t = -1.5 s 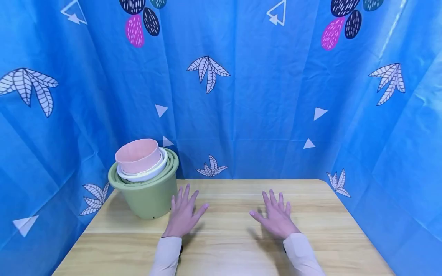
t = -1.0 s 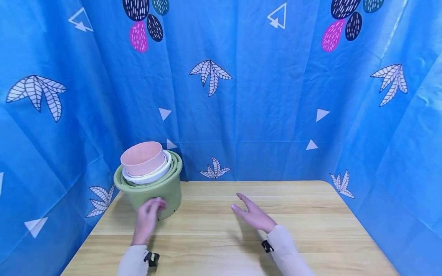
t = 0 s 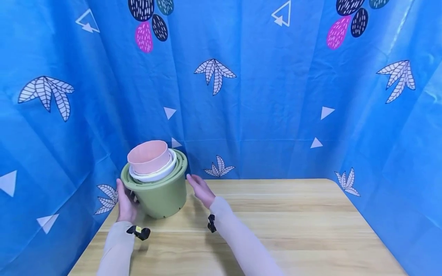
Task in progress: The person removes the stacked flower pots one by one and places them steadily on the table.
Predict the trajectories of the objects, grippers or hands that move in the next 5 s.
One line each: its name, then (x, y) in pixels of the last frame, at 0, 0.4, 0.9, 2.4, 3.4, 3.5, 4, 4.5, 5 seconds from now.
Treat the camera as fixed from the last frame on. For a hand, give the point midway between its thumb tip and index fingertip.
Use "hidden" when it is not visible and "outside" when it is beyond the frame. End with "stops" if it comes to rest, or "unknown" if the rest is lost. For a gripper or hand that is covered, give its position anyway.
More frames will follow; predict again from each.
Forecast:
stack of green and white flower pots: (157, 192) (158, 191) (158, 192) (188, 195) (196, 200) stops
pink flower pot: (148, 156) (149, 156) (149, 157) (183, 159) (192, 163) stops
white ribbed flower pot: (152, 175) (152, 175) (152, 175) (185, 177) (193, 182) stops
left hand: (117, 177) (120, 174) (121, 176) (156, 176) (162, 179) stops
right hand: (187, 175) (178, 168) (178, 168) (209, 175) (219, 182) stops

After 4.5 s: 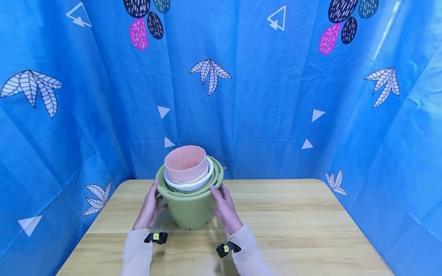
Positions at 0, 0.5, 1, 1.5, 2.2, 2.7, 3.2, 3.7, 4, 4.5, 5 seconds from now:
pink flower pot: (186, 163) (186, 163) (186, 163) (186, 163) (186, 163) (186, 163) (186, 163) (187, 162) (187, 160) (188, 158) (190, 154)
right hand: (213, 185) (213, 184) (219, 173) (205, 164) (192, 164) (191, 166) (192, 167) (193, 166) (194, 163) (194, 160) (197, 154)

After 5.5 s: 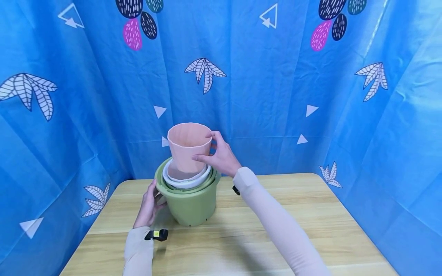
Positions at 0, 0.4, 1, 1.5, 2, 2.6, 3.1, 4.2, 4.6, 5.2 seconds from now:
pink flower pot: (189, 146) (197, 143) (212, 142) (223, 141) (232, 144) (243, 148) (252, 153) (267, 167) (270, 172) (272, 176)
right hand: (197, 146) (204, 143) (219, 140) (229, 140) (238, 143) (248, 147) (256, 152) (270, 168) (273, 175) (276, 179)

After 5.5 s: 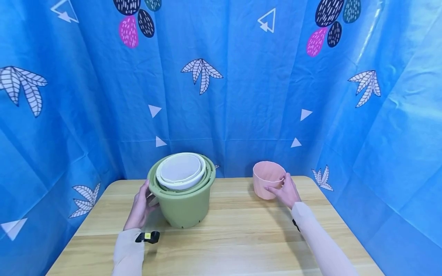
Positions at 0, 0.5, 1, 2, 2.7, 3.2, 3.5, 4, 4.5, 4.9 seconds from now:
right hand: (271, 183) (272, 186) (273, 178) (241, 160) (207, 164) (194, 170) (191, 173) (187, 177) stops

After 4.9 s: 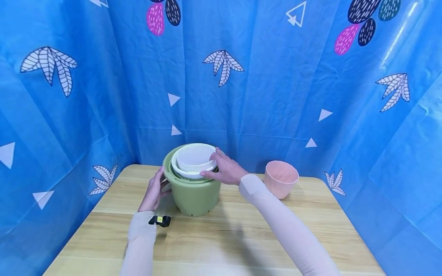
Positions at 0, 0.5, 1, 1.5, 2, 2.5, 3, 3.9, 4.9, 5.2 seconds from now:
white ribbed flower pot: (196, 158) (197, 156) (196, 157) (196, 156) (197, 154) (197, 153) (198, 150) (200, 149) (201, 147) (202, 145)
right hand: (203, 170) (203, 168) (203, 167) (202, 165) (203, 160) (204, 158) (206, 153) (208, 150) (209, 146) (211, 144)

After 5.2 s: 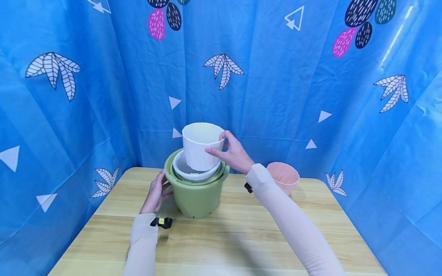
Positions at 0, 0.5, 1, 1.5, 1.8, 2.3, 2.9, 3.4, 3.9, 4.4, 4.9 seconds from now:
white ribbed flower pot: (203, 146) (206, 144) (210, 142) (216, 141) (221, 143) (229, 142) (239, 143) (244, 148) (249, 155) (248, 164) (246, 173)
right hand: (212, 146) (215, 142) (220, 140) (225, 139) (230, 140) (237, 139) (247, 141) (252, 146) (255, 154) (252, 163) (249, 173)

